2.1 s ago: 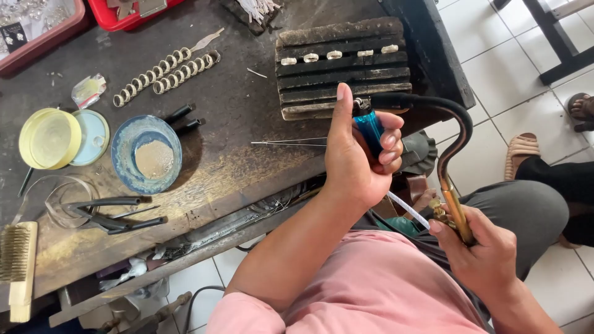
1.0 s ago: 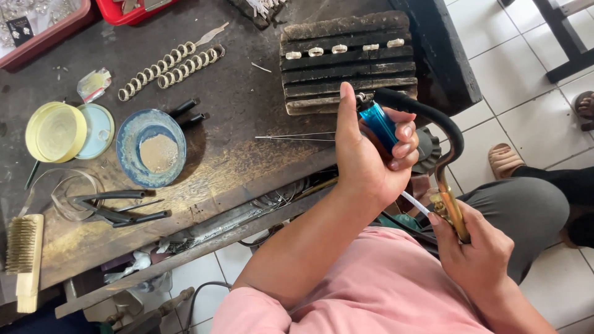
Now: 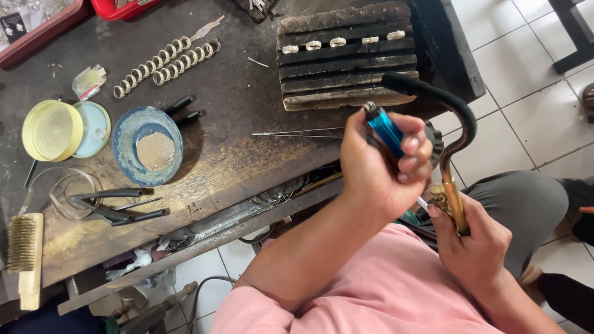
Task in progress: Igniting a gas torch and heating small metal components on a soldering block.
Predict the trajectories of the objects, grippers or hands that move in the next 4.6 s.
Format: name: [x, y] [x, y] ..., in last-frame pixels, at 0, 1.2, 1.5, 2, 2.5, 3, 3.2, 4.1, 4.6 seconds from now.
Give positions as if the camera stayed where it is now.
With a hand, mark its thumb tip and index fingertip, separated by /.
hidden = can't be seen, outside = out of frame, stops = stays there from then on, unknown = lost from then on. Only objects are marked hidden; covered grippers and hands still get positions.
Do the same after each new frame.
blue lighter: [385, 131] [386, 126] [381, 115] [399, 167] [416, 170] [363, 126] [358, 112] [364, 105] [370, 106]
brass gas torch with curved black neck: [446, 160] [439, 153] [439, 153] [468, 137] [445, 124] [455, 137] [435, 154] [423, 158] [440, 149]
left hand: [380, 115]/[413, 125] [375, 107]/[411, 122] [356, 80]/[406, 113] [424, 173]/[430, 162] [444, 181]/[452, 167] [342, 101]/[390, 113] [323, 78]/[385, 100] [329, 65]/[382, 105] [334, 74]/[402, 98]
right hand: [435, 207]/[450, 195] [428, 207]/[438, 192] [428, 208]/[435, 195] [442, 196]/[452, 181] [434, 203]/[435, 178] [436, 192]/[441, 183] [430, 199]/[432, 186] [421, 196]/[430, 179] [425, 197]/[424, 195]

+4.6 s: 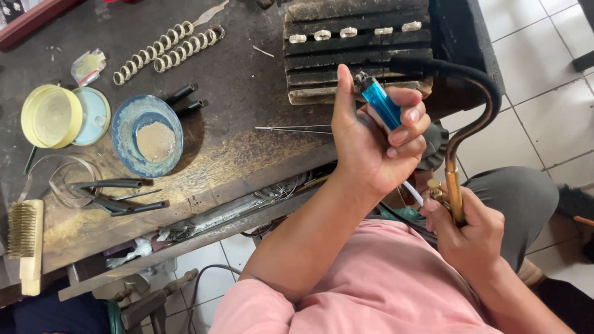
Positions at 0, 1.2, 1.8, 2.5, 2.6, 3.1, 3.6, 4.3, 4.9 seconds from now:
blue lighter: [381, 103] [381, 125] [375, 105] [381, 103] [383, 109] [391, 102] [383, 153] [353, 119] [402, 118]
brass gas torch with curved black neck: [451, 150] [454, 141] [437, 155] [440, 155] [446, 154] [444, 153] [475, 119] [446, 87] [457, 79]
left hand: [343, 67]/[416, 97] [343, 91]/[412, 112] [339, 65]/[399, 100] [365, 76]/[407, 100] [366, 87]/[415, 100] [371, 59]/[424, 96] [416, 165]/[421, 140] [368, 124]/[381, 105] [439, 130]/[435, 110]
right hand: [433, 199]/[431, 198] [442, 194]/[453, 186] [434, 202]/[445, 185] [434, 201]/[444, 185] [436, 200]/[447, 185] [432, 204]/[439, 198] [437, 189]/[450, 182] [424, 175]/[431, 153] [439, 165]/[441, 153]

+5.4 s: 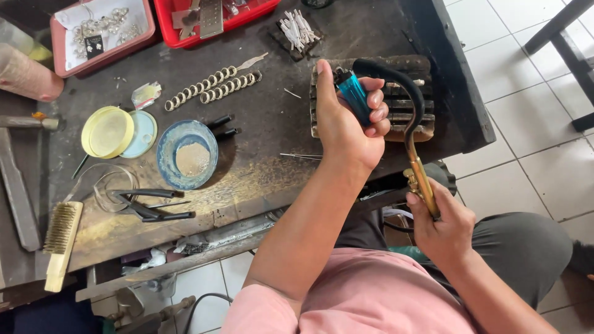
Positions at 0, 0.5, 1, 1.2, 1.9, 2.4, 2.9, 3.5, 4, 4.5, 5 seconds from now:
blue lighter: [354, 96] [355, 99] [364, 95] [367, 94] [375, 99] [367, 99] [370, 97] [371, 103] [391, 218] [391, 223] [380, 215]
brass gas torch with curved black neck: [409, 141] [408, 141] [422, 141] [420, 137] [430, 138] [414, 148] [416, 146] [429, 147] [437, 120] [404, 121] [383, 125]
left hand: [319, 63]/[377, 85] [326, 62]/[385, 88] [332, 70]/[382, 87] [345, 64]/[382, 89] [362, 85]/[392, 89] [345, 66]/[386, 93] [347, 69]/[390, 92] [357, 88]/[399, 95] [401, 213]/[377, 227] [396, 223]/[414, 224] [384, 212]/[402, 209]
right hand: [413, 196]/[421, 180] [407, 197]/[417, 181] [414, 200]/[414, 189] [413, 201]/[412, 190] [418, 202]/[417, 190] [421, 201]/[434, 187] [422, 201]/[434, 186] [425, 201]/[435, 188] [418, 185]/[419, 173] [397, 180]/[402, 174] [388, 226]/[402, 204]

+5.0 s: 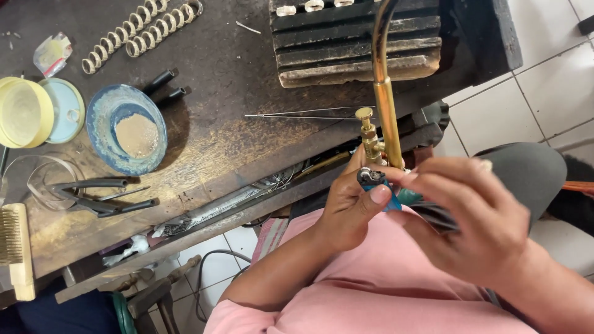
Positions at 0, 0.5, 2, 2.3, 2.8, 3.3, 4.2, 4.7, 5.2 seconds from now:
blue lighter: [381, 190] [442, 181] [336, 59] [279, 46] [245, 40] [245, 33] [276, 105] [253, 142] [256, 134]
brass gas torch with curved black neck: [380, 65] [355, 65] [262, 138] [264, 141] [256, 131] [253, 134] [233, 142] [196, 171] [277, 126]
left hand: [386, 188]/[408, 178] [395, 208]/[388, 188] [327, 210]/[335, 181] [325, 219]/[336, 191] [319, 213]/[330, 185] [320, 214]/[330, 185] [313, 213]/[312, 178] [299, 228]/[295, 192] [304, 217]/[319, 146]
right hand: [393, 207]/[411, 178] [432, 184]/[413, 172] [325, 63]/[308, 49] [270, 39]/[254, 32] outside/[238, 61] outside/[229, 45] [277, 69]/[254, 103] [256, 149]/[255, 133] [351, 218]/[335, 163]

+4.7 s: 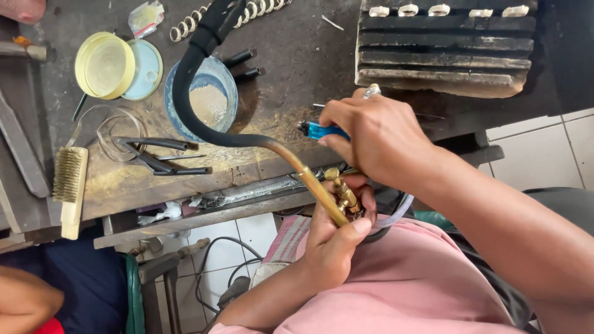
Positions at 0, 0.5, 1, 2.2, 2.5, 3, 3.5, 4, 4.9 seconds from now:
blue lighter: [324, 131] [332, 123] [332, 123] [314, 140] [359, 157] [437, 143] [400, 99] [389, 67] [410, 55]
brass gas torch with curved black neck: [274, 147] [365, 118] [487, 85] [523, 59] [514, 65] [506, 80] [575, 103] [498, 130] [475, 106]
left hand: [364, 220]/[363, 185] [402, 202]/[404, 143] [323, 137]/[287, 120] [320, 139]/[318, 128] [409, 160]/[404, 150] [504, 161]/[509, 145] [431, 98]/[439, 68] [357, 21]/[436, 38] [380, 25]/[463, 13]
right hand: [325, 138]/[328, 123] [410, 222]/[413, 163] [482, 210]/[502, 138] [506, 166]/[498, 138] [511, 173]/[499, 161] [512, 186]/[493, 176] [500, 185]/[519, 161] [474, 179]/[471, 176] [458, 161]/[455, 167]

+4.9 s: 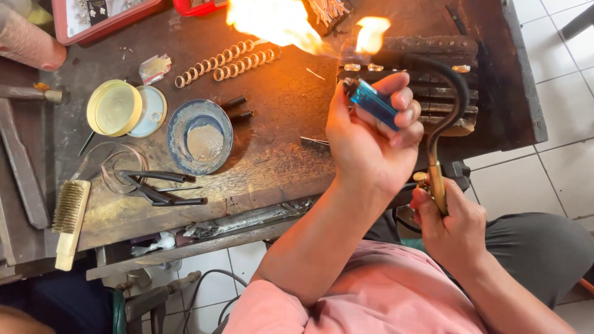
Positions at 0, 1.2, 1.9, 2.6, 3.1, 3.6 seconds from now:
blue lighter: [373, 104] [278, 139] [278, 130] stops
brass gas torch with curved black neck: [432, 144] outside outside outside outside outside
left hand: [347, 82]/[405, 77] [287, 145]/[274, 120] [304, 147]/[300, 145] [301, 156]/[303, 153] [409, 221]/[405, 217] [421, 212]/[414, 214]
right hand: [422, 191]/[422, 196] outside outside outside outside outside

